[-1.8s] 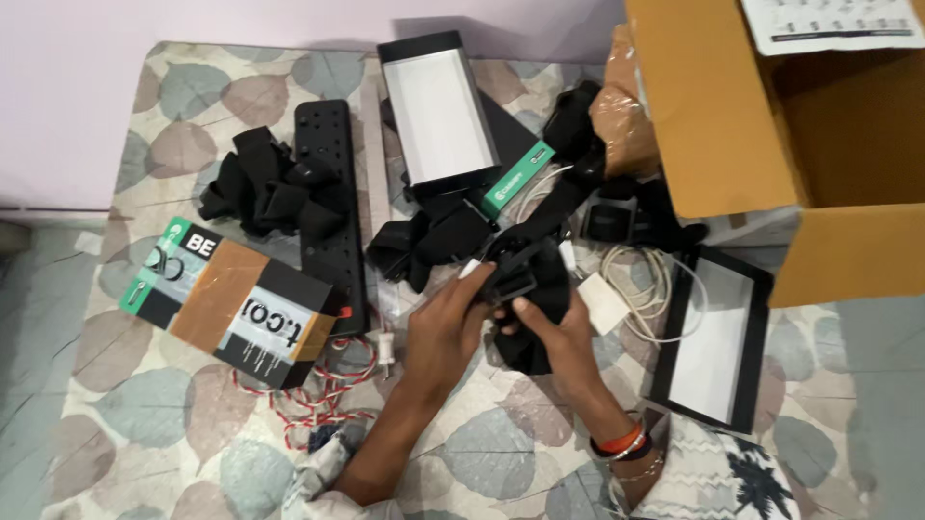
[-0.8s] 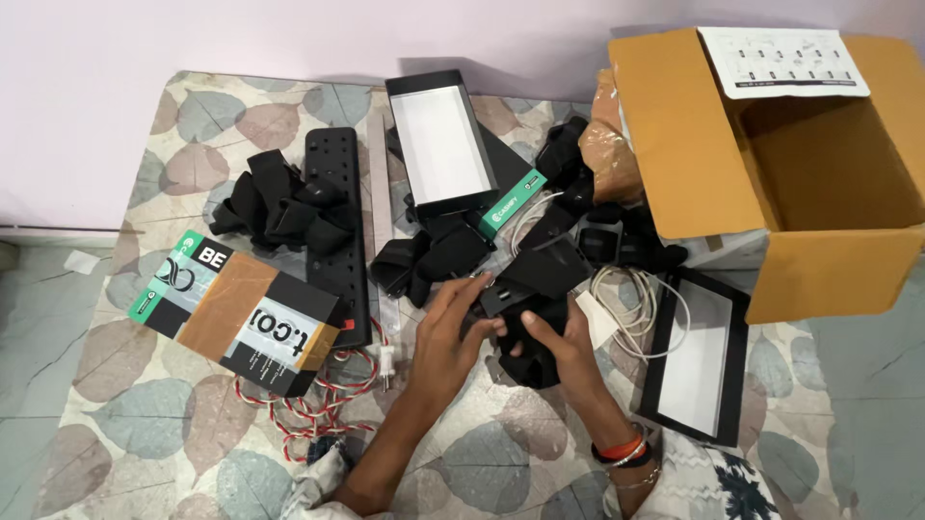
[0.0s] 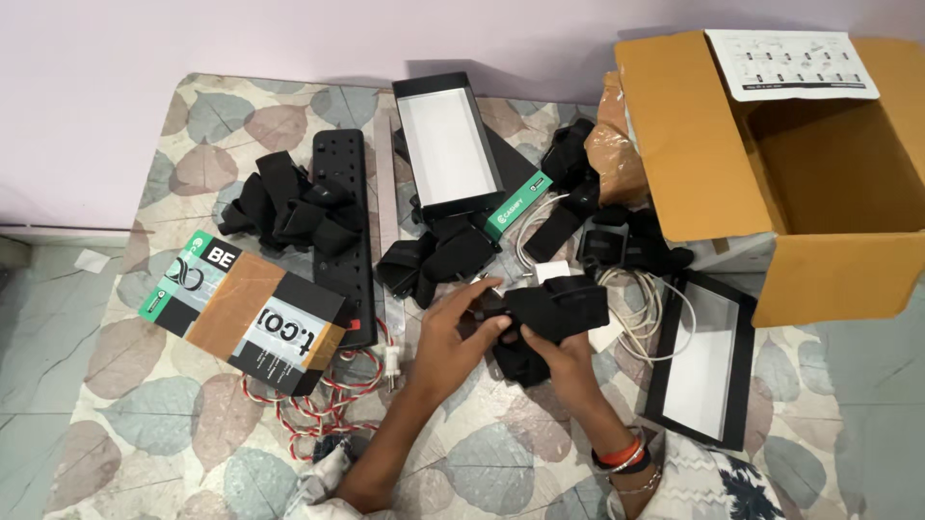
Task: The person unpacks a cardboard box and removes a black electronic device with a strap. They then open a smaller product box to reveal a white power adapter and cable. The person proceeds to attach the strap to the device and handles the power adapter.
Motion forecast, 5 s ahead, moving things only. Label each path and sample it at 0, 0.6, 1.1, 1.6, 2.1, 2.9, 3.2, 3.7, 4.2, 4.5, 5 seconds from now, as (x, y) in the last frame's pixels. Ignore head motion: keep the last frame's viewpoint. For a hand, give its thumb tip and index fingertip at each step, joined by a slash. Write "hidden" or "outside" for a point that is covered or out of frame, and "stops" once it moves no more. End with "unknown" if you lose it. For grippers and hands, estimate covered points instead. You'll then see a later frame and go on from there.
black head strap with phone mount: (541, 321) (521, 311) (514, 287) (523, 280) (516, 276) (516, 282) (517, 282) (521, 286) (521, 290) (523, 288) (513, 285)
left hand: (506, 321)/(498, 279) (478, 307)/(471, 278) (465, 312)/(470, 287) (492, 310)/(488, 286) (481, 301)/(477, 283) (482, 309)/(480, 295) (483, 311)/(481, 296) (484, 310)/(474, 282) (482, 309)/(480, 281) (478, 311)/(486, 281) (463, 302)/(474, 269)
right hand: (524, 328)/(521, 306) (516, 322)/(506, 310) (523, 312)/(530, 280) (529, 310)/(537, 291) (532, 310)/(550, 284) (535, 312)/(545, 307) stops

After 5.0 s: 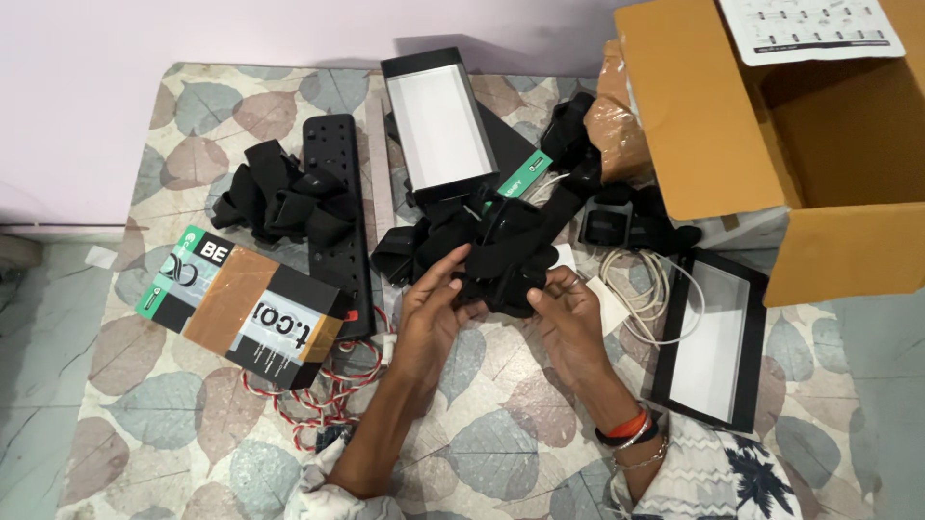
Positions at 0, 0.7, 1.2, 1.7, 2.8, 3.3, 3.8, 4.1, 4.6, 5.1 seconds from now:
black head strap with phone mount: (509, 261) (516, 272) (516, 265) (527, 266) (508, 288) (502, 286) (505, 281) stops
left hand: (457, 282)/(468, 246) (483, 295)/(484, 260) (481, 297)/(484, 267) (485, 298)/(489, 273) (508, 319)/(482, 252) (493, 301)/(481, 254) stops
right hand: (533, 291)/(539, 282) (527, 297)/(544, 289) (528, 293)/(541, 287) (526, 294)/(556, 252) (494, 322)/(516, 272) (507, 311)/(514, 269) (511, 307)/(523, 269) (511, 305)/(522, 268) stops

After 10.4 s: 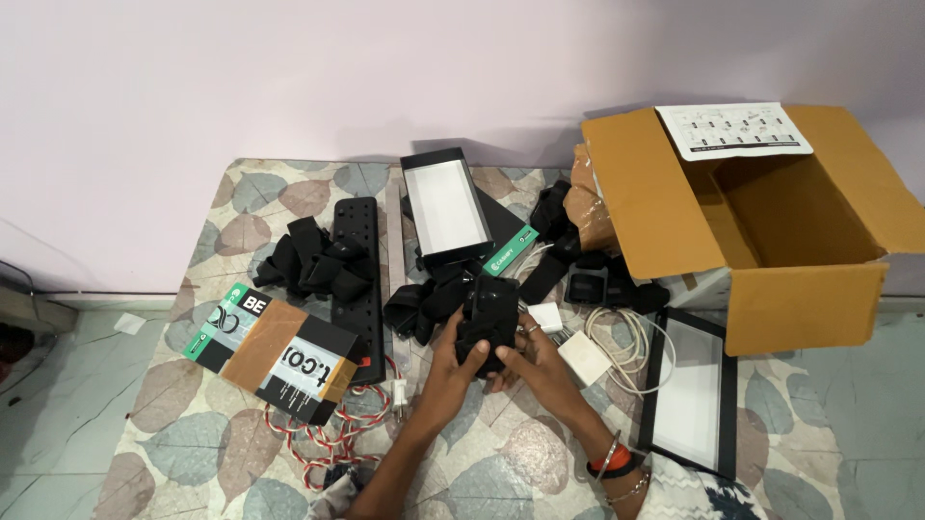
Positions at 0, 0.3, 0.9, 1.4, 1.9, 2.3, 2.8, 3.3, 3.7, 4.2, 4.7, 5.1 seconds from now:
black head strap with phone mount: (488, 325) (489, 322) (490, 322) (491, 324) (492, 319) (495, 319) (497, 317) (495, 321) (501, 321) (505, 328) (510, 330) (514, 330)
left hand: (486, 341)/(477, 304) (487, 340)/(475, 301) (488, 338)/(474, 300) (487, 341)/(475, 302) (492, 335)/(476, 297) (490, 336)/(478, 299) (494, 335)/(480, 297) (480, 338)/(474, 306) (490, 340)/(479, 313) (492, 347)/(489, 324) (491, 346)/(482, 336) (481, 340)/(476, 344)
right hand: (500, 348)/(501, 314) (499, 351)/(498, 314) (501, 351)/(500, 316) (499, 351)/(495, 324) (500, 347)/(497, 317) (500, 347)/(500, 315) (503, 343)/(499, 328) (502, 356)/(503, 316) (505, 353)/(509, 318) (503, 358)/(509, 321) (505, 359)/(515, 320) (520, 352)/(517, 325)

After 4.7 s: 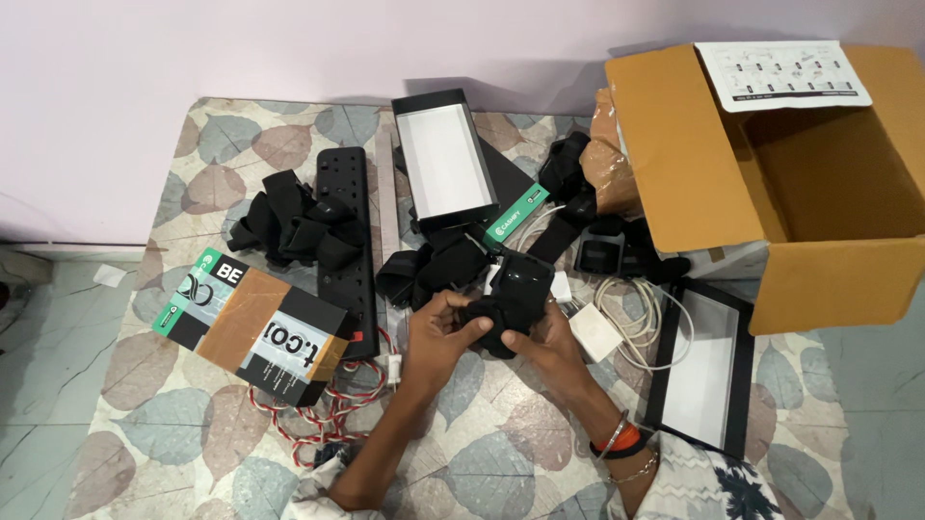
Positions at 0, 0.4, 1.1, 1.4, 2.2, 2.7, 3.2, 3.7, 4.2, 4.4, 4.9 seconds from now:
black head strap with phone mount: (510, 302) (515, 303) (517, 301) (517, 297) (522, 297) (507, 300) (523, 305) (877, 142) hidden hidden hidden
left hand: (489, 320)/(480, 309) (479, 314)/(473, 318) (482, 314)/(481, 312) (485, 314)/(484, 308) (490, 305)/(487, 292) (469, 306)/(485, 290) (476, 307)/(493, 302) (480, 305)/(498, 302) (476, 305)/(495, 301) (445, 298)/(443, 276) (454, 311)/(453, 285)
right hand: (505, 335)/(515, 290) (522, 327)/(518, 296) (519, 326)/(515, 299) (518, 325)/(514, 301) (506, 329)/(525, 284) (508, 332)/(526, 279) (520, 337)/(547, 276) (816, 183)/outside (789, 215)/(759, 211) (797, 222)/(805, 193) (492, 329)/(494, 287)

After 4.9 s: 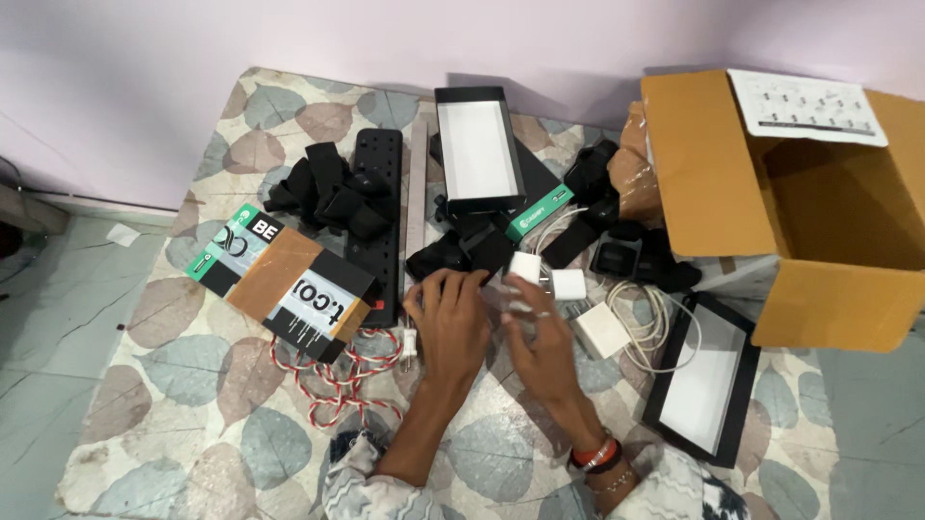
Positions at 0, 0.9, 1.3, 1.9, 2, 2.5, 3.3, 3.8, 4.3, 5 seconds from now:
black head strap with phone mount: (460, 254) (475, 298) (482, 292) (477, 309) (480, 317) (498, 319) (512, 323) (519, 317) (537, 323) (550, 332)
left hand: (478, 296)/(482, 270) (494, 301)/(495, 297) (517, 321)/(494, 282) (454, 296)/(456, 276) (455, 300)/(462, 276) (477, 292)/(476, 267) (491, 301)/(481, 261) (512, 327)/(490, 270) (528, 343)/(510, 289) (514, 339)/(521, 285)
right hand: (512, 317)/(519, 277) (522, 328)/(520, 302) (521, 335)/(524, 292) (540, 318)/(553, 279) (548, 317)/(562, 277) (541, 326)/(574, 290) (518, 360)/(542, 289) (503, 357)/(556, 288) (500, 364)/(560, 287) (528, 349)/(559, 288)

